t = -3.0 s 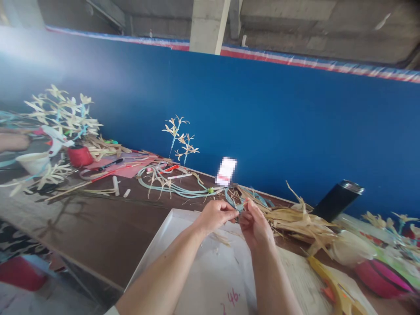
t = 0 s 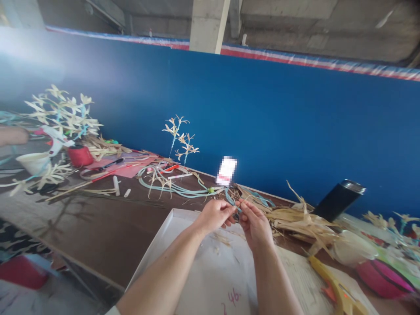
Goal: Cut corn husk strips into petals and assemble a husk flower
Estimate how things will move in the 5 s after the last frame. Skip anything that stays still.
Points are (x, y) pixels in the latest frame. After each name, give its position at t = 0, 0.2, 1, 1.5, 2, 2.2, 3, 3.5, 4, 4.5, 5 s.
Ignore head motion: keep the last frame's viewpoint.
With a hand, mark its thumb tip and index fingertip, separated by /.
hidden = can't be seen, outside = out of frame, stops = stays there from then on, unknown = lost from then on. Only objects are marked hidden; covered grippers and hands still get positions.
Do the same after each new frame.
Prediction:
thin corn husk strip: (240, 208) (238, 206) (253, 192) (244, 203) (245, 205) (246, 206) (246, 207) (256, 200) (252, 194) (248, 193) (241, 192)
left hand: (238, 207)/(237, 214) (237, 209)/(235, 210) (234, 206)/(232, 212) (232, 205)/(232, 213) (233, 205)/(232, 215) (233, 204)/(234, 213) (241, 209)/(242, 218) (242, 218)/(240, 222) (241, 218)/(238, 220) (242, 215)/(239, 221) (237, 212)/(237, 217)

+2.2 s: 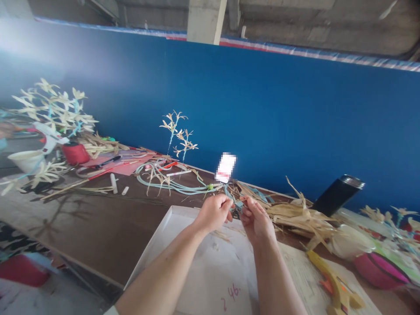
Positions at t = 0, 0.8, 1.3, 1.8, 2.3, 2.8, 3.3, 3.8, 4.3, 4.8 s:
thin corn husk strip: (245, 202) (245, 203) (256, 197) (252, 191) (247, 190) (240, 189) (236, 198) (238, 202) (241, 200) (236, 204)
left hand: (233, 201)/(234, 210) (240, 206)/(242, 214) (242, 215)/(239, 219) (241, 215)/(238, 217) (241, 212)/(238, 218) (237, 209)/(237, 214) stops
right hand: (250, 199)/(246, 198) (250, 199)/(247, 197) (249, 199)/(245, 197) (247, 200)/(244, 197) (244, 201)/(241, 199) (240, 203)/(238, 197) stops

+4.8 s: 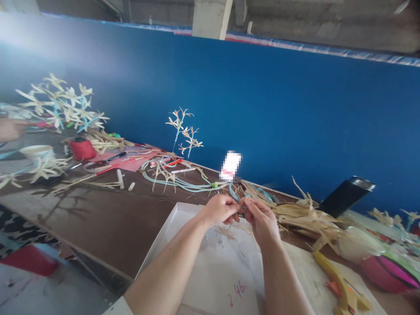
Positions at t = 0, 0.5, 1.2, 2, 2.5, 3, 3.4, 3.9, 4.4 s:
thin corn husk strip: (243, 202) (253, 194) (239, 227) (240, 222) (235, 219) (234, 218) (235, 217) (250, 201) (245, 200)
left hand: (242, 206)/(241, 213) (243, 203)/(239, 209) (243, 202)/(241, 208) (238, 194)/(236, 201) (236, 192)/(235, 200) (234, 191)/(233, 198) (235, 191)/(235, 199) (242, 201)/(240, 202) (244, 202)/(240, 207)
right hand: (248, 201)/(243, 199) (248, 200)/(244, 199) (246, 200)/(243, 199) (237, 207)/(235, 210) (234, 209)/(232, 212) (235, 207)/(230, 207) (236, 206)/(233, 206) (251, 199)/(249, 196) (247, 200)/(247, 192)

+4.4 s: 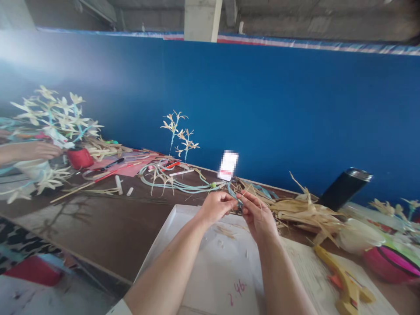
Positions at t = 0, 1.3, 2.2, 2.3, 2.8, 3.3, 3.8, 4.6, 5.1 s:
left hand: (240, 200)/(236, 205) (237, 201)/(237, 204) (240, 205)/(241, 202) (240, 205)/(241, 202) (240, 204)/(238, 205) (237, 201)/(236, 205) (239, 204)/(237, 209) (241, 210)/(238, 213) (238, 206)/(237, 210)

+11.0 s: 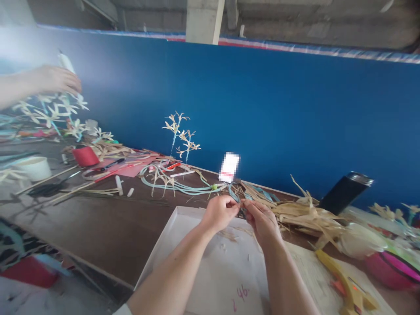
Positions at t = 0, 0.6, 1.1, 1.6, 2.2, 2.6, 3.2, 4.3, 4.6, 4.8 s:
left hand: (242, 205)/(240, 212) (243, 207)/(241, 211) (216, 179)/(218, 180) (191, 203)/(190, 198) (196, 193)/(196, 193) (231, 193)/(233, 193) (246, 207)/(247, 206) (240, 204)/(241, 206) stops

